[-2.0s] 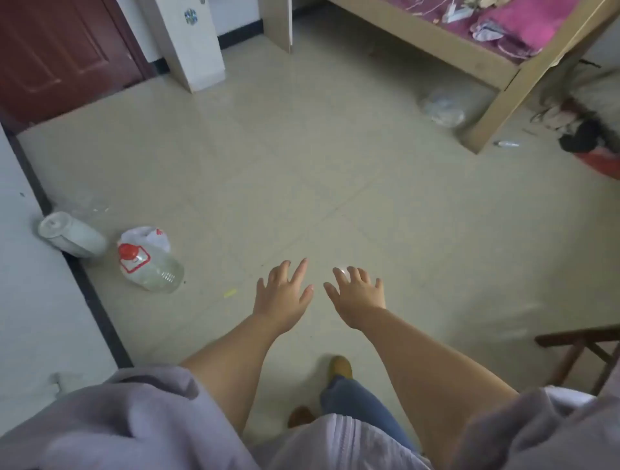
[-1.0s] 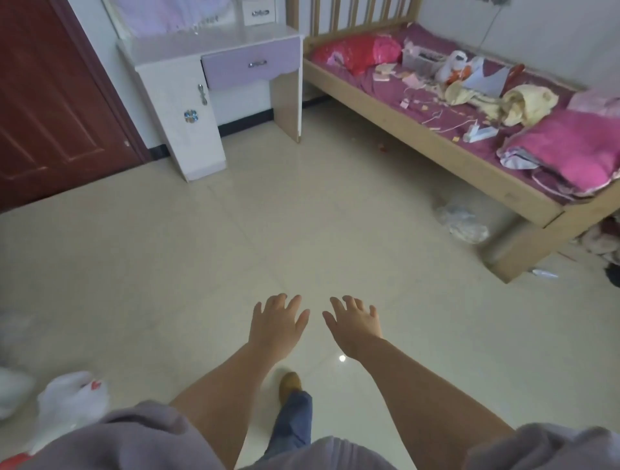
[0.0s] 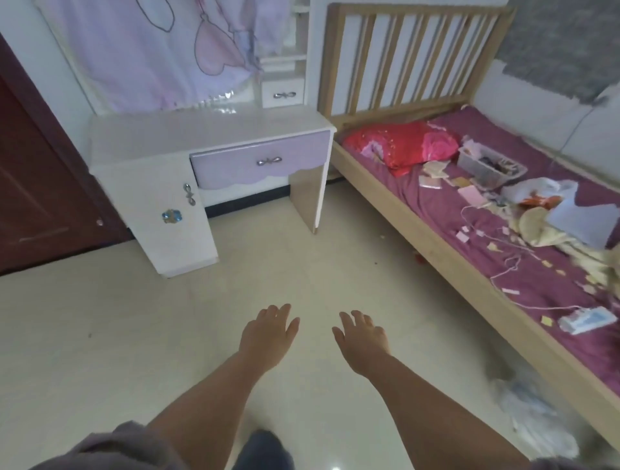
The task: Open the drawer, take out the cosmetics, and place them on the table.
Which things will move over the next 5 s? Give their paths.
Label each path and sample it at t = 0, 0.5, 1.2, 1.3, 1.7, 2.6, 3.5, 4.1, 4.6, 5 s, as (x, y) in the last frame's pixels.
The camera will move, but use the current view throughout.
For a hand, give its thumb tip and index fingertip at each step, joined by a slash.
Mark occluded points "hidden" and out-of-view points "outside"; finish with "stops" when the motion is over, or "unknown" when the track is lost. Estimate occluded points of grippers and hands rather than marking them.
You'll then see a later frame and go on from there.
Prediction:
wide drawer with lilac front: (262, 161) (262, 161) (262, 161) (262, 161) (265, 158) (274, 173) stops
slim pale pink lip tube: hidden hidden hidden hidden hidden (306, 158) (306, 158) (308, 163) (310, 167) (282, 118)
mauve lip gloss with pink cap: hidden hidden hidden hidden hidden (314, 168) (314, 168) (314, 168) (313, 162) (293, 113)
left hand: (295, 319)/(287, 303) (260, 187)/(255, 186) (262, 155)/(260, 164) (259, 158)/(260, 167) (262, 166)/(265, 166) (274, 189)/(277, 188) (296, 172)/(300, 174) (309, 171)/(307, 171) (306, 162)/(306, 162) (277, 110)/(277, 110)
right hand: (335, 327)/(341, 312) (294, 194)/(299, 190) (283, 151)/(286, 156) (285, 154)/(285, 159) (278, 160)/(275, 163) (290, 185)/(287, 185) (312, 172)/(309, 174) (318, 169)/(313, 170) (310, 162)/(311, 161) (291, 107)/(291, 107)

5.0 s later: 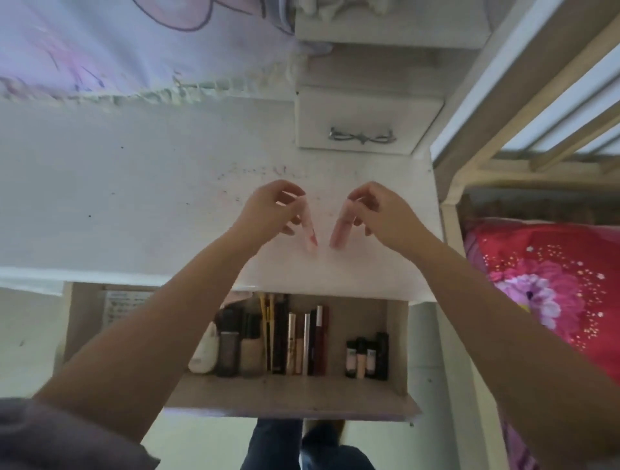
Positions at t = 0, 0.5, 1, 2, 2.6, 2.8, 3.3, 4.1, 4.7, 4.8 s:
slim pale pink lip tube: (308, 226) (314, 203) stops
mauve lip gloss with pink cap: (342, 226) (325, 202) stops
dark red lip gloss with silver cap: (319, 340) (319, 340) (319, 340) (294, 201) (301, 198) stops
red cosmetic pencil: (325, 339) (325, 339) (325, 339) (309, 202) stops
silver-white cosmetic pen: (306, 343) (306, 343) (306, 343) (306, 343) (306, 343) (306, 343) (278, 286) (287, 195) stops
black eyeliner pen: (312, 342) (312, 342) (312, 342) (312, 342) (312, 342) (312, 342) (312, 288) (294, 194) stops
peach tube with brown cap: (298, 345) (298, 345) (298, 345) (298, 345) (298, 345) (298, 345) (298, 345) (298, 345) (297, 357) (297, 359)
left hand: (303, 199)/(304, 195) (299, 194)/(303, 186) (311, 321)/(317, 296) (292, 160)/(289, 161) (299, 335)/(305, 315) (299, 330)/(305, 307) (273, 260)/(275, 250) (269, 226)/(278, 223) (294, 335)/(299, 312) (297, 338)/(302, 320)
right hand: (348, 200)/(348, 199) (343, 196)/(340, 191) (330, 316)/(324, 303) (301, 160)/(307, 159) (324, 327)/(317, 310) (317, 318)/(312, 310) (308, 258)/(310, 253) (312, 229)/(310, 236) (353, 351)/(352, 340) (343, 353)/(348, 345)

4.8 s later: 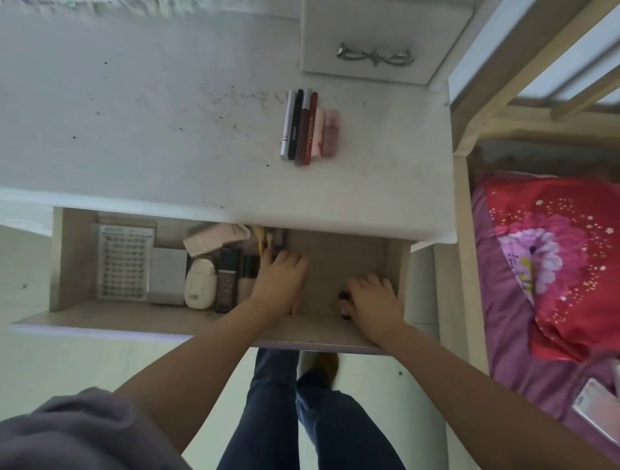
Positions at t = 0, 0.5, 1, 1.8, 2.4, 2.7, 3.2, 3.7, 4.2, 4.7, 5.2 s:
peach tube with brown cap: (294, 300) (253, 139) (282, 124) stops
small pale labelled bottle with black cap: (345, 304) (359, 155) (349, 131) stops
gold mascara tube: (289, 286) (289, 286) (289, 286) (290, 277) (271, 127) (272, 120) stops
small beige concealer with black cap: (358, 301) (358, 301) (358, 301) (353, 303) (363, 137) (362, 132) stops
long black eyebrow pencil: (281, 275) (281, 275) (281, 275) (281, 275) (281, 275) (281, 275) (284, 279) (288, 283) (241, 134) (262, 124) (263, 127)
small pale labelled bottle with black cap: (367, 302) (367, 302) (367, 302) (367, 302) (367, 302) (367, 302) (368, 272) (369, 235) (371, 189) (374, 131) (374, 131)
left hand: (296, 280)/(301, 264) (247, 97)/(253, 92) (265, 102)/(266, 92) (296, 269)/(295, 257) (275, 78)/(272, 82) (258, 130)/(264, 129) (292, 252)/(284, 228) (294, 283)/(295, 276) (242, 97)/(238, 123) (259, 109)/(256, 117) (280, 259)/(277, 233)
right hand: (342, 296)/(347, 289) (366, 129)/(364, 128) (366, 119)/(361, 118) (344, 291)/(347, 285) (361, 107)/(364, 112) (372, 149)/(365, 147) (365, 299)/(362, 291) (374, 308)/(374, 297) (373, 178)/(373, 183) (388, 120)/(389, 122) (385, 294)/(383, 291)

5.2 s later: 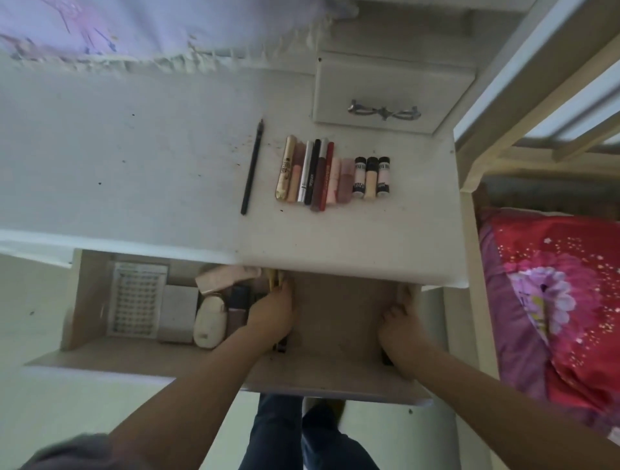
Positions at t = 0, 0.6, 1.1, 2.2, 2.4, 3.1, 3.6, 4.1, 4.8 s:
slim dark cosmetic pen: hidden hidden (264, 275) (275, 161) stops
navy rectangular lipstick: (387, 351) (383, 349) (378, 291) (399, 173) stops
yellow makeup brush with dark tip: (279, 299) (279, 299) (279, 299) (279, 299) (279, 299) (294, 310) (204, 205) (255, 155) (264, 154)
thin black cosmetic pencil: hidden hidden hidden hidden hidden (333, 307) (291, 219) (267, 170) (269, 164)
small black-handled makeup brush: hidden hidden hidden hidden hidden hidden (274, 316) (274, 316) (280, 300)
left hand: (290, 297)/(287, 270) (285, 296)/(288, 279) (272, 257)/(278, 243) (244, 213)/(249, 217) (271, 303)/(274, 306) (297, 305)/(293, 304) (225, 210)/(223, 216) (258, 149)/(239, 165) (274, 283)/(267, 285)
right hand: (395, 335)/(393, 331) (385, 338)/(375, 318) (382, 271)/(378, 259) (342, 266)/(333, 263) (296, 314)/(296, 325) (328, 313)/(334, 304) (283, 190)/(289, 177) (272, 148)/(277, 141) (280, 306)/(284, 306)

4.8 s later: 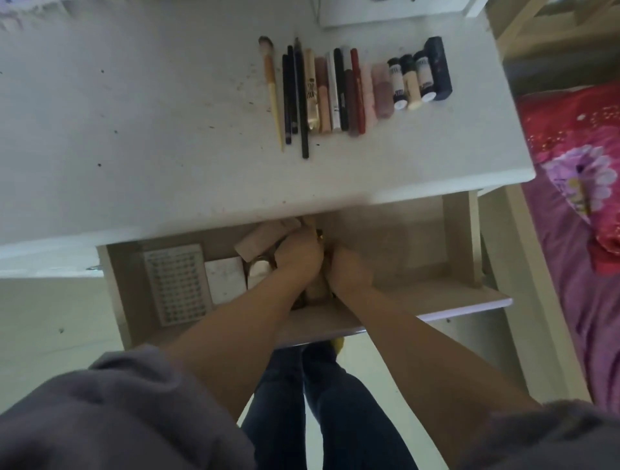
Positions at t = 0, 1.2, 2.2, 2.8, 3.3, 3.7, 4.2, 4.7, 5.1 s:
yellow makeup brush with pale bristles: (312, 235) (234, 98) (253, 86) stops
small black-handled makeup brush: (323, 248) (261, 104) (264, 93) stops
thin yellow makeup brush: hidden (328, 266) (328, 266) (370, 248) (307, 222) (225, 75) (254, 100) stops
beige foundation bottle with black cap: (316, 284) (316, 284) (316, 284) (344, 272) (250, 240) outside outside stops
white oval bottle: (259, 274) (259, 274) (259, 274) (259, 274) (259, 274) (259, 274) (259, 274) (259, 274) (269, 286)
left hand: (317, 232)/(308, 237) (227, 70)/(227, 87) (311, 280)/(302, 267) (341, 278)/(326, 268) (267, 263)/(267, 231) (182, 2)/outside outside (243, 273)/(249, 271) (267, 280)/(249, 265)
right hand: (327, 254)/(329, 253) (255, 83)/(256, 59) (333, 260)/(337, 254) (366, 250)/(374, 243) (315, 231)/(315, 232) (219, 96)/(216, 67) (242, 82)/(246, 84) (298, 261)/(299, 262) (276, 265)/(299, 257)

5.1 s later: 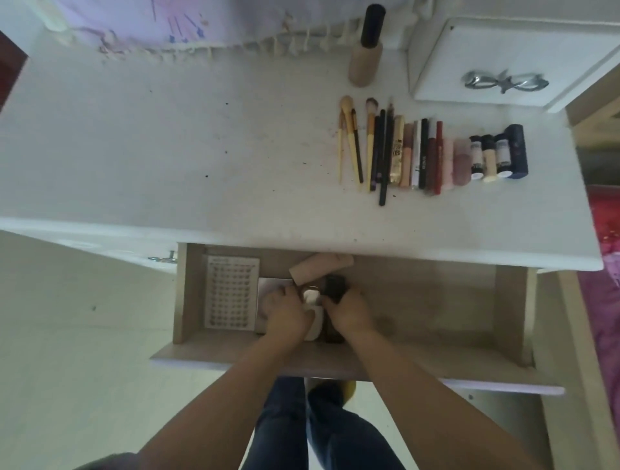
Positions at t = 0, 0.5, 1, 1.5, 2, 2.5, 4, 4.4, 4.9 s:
white oval bottle: (310, 313) (309, 314) (281, 50) (299, 48) stops
dark square foundation bottle: (333, 308) (347, 305) (332, 36) (331, 47) stops
silver rectangular compact: (271, 298) (271, 298) (271, 298) (271, 298) (271, 298) (282, 320) (297, 143) stops
pale pink squeeze tube: (321, 267) (321, 267) (321, 267) (321, 267) (314, 272) (343, 310) (303, 103) stops
white false eyelash tray: (232, 293) (232, 293) (232, 293) (232, 293) (232, 293) (232, 293) (232, 293) (233, 296) (220, 276)
left hand: (310, 307)/(295, 289) (308, 316)/(313, 296) (285, 66)/(279, 52) (286, 78)/(278, 53) (278, 295)/(286, 264) (290, 309)/(289, 298) (225, 284)/(235, 265) (232, 294)/(217, 261) (186, 246)/(205, 236)
right hand: (321, 295)/(342, 292) (341, 312)/(345, 292) (329, 47)/(340, 42) (324, 48)/(338, 20) (331, 279)/(318, 253) (344, 308)/(348, 306) (268, 296)/(264, 300) (245, 285)/(243, 287) (261, 239)/(255, 246)

